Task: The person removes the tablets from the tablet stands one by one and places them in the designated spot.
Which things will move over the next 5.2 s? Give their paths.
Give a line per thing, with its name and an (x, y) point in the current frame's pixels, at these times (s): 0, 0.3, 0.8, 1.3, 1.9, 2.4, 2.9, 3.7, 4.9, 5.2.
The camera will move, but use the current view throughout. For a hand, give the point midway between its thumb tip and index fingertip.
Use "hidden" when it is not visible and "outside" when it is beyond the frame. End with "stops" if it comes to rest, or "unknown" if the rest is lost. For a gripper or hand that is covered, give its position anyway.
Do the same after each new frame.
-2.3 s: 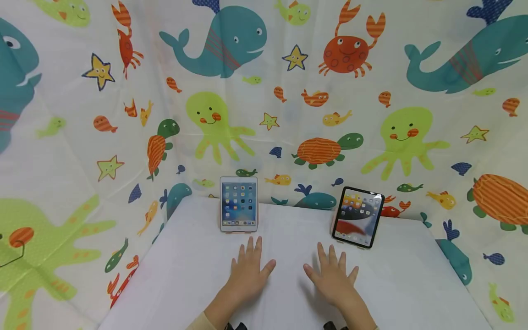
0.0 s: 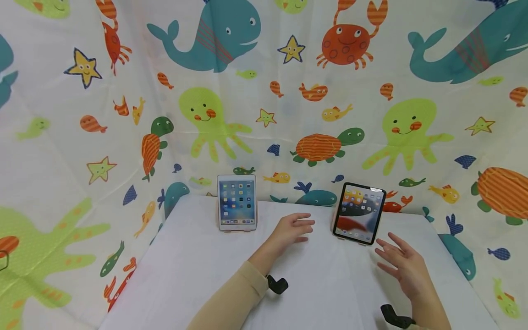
left hand: (308, 222) (312, 217) (316, 210) (319, 207) (322, 207) (327, 205) (331, 200) (336, 197) (340, 194) (340, 195)
right hand: (382, 237) (386, 233) (390, 226) (391, 218) (391, 213) (393, 211) (391, 206) (387, 203) (382, 202) (381, 202)

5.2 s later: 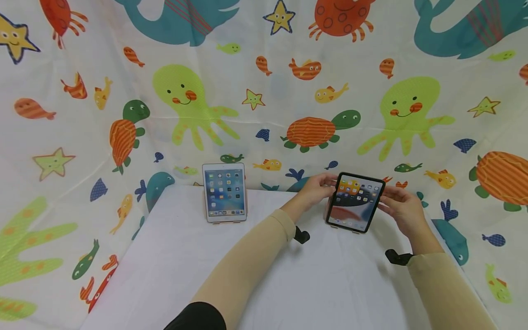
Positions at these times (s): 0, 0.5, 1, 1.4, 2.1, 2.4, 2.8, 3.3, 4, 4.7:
black-framed tablet: (356, 203) (356, 203) (357, 204) (359, 205) (355, 215) (355, 222) (353, 232) (350, 246) (348, 265) (346, 272)
left hand: (334, 184) (336, 184) (336, 185) (337, 186) (334, 190) (333, 195) (331, 203) (327, 217) (324, 236) (320, 244)
right hand: (377, 191) (377, 193) (377, 195) (380, 195) (377, 199) (376, 203) (374, 211) (370, 225) (366, 243) (360, 250)

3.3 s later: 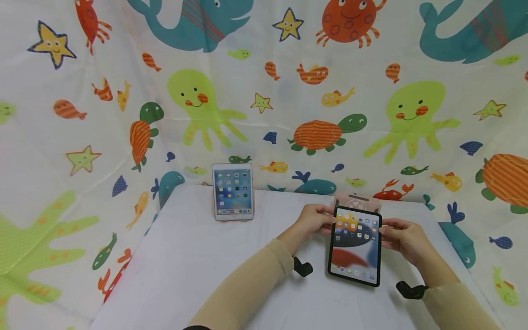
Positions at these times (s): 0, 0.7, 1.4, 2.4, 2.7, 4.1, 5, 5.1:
black-framed tablet: (355, 246) (353, 264) (351, 271) (350, 272) (349, 271) (348, 274) stops
left hand: (333, 217) (329, 236) (326, 244) (324, 242) (322, 241) (317, 243) stops
right hand: (375, 225) (371, 243) (365, 250) (366, 248) (372, 246) (376, 248) stops

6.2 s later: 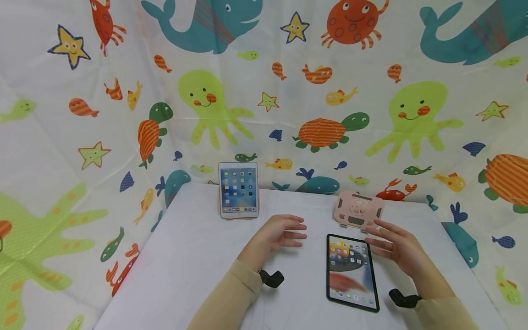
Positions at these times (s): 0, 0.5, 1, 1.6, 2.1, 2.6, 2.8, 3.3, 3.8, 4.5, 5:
left hand: (297, 222) (278, 218) (262, 215) (246, 215) (232, 211) (219, 206) (216, 205) (208, 202) (204, 197) (202, 189) (199, 184)
right hand: (373, 222) (353, 213) (337, 210) (323, 207) (314, 202) (306, 199) (303, 199) (296, 197) (286, 191) (270, 184) (264, 179)

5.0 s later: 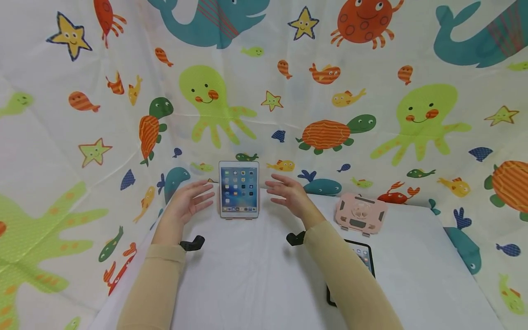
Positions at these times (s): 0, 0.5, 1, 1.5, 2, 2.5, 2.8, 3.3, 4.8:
left hand: (199, 183) (202, 178) (206, 174) (210, 172) (211, 172) (212, 173) (213, 175) (213, 175) (212, 180)
right hand: (266, 179) (262, 177) (260, 175) (257, 172) (256, 173) (254, 174) (253, 174) (252, 176) (253, 180)

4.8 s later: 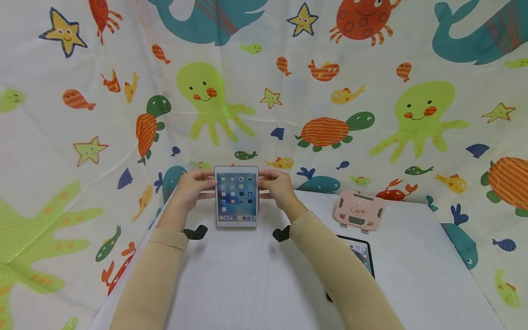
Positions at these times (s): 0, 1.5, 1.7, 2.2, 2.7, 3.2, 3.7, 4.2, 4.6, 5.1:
white-framed tablet: (237, 196) (234, 227) (234, 231) (233, 240) (231, 246) (230, 249) (230, 252) stops
left hand: (211, 177) (212, 203) (212, 208) (212, 215) (211, 222) (211, 226) (210, 227) (207, 227) (205, 226) (203, 226)
right hand: (252, 177) (250, 203) (250, 207) (250, 216) (249, 225) (248, 228) (249, 230) stops

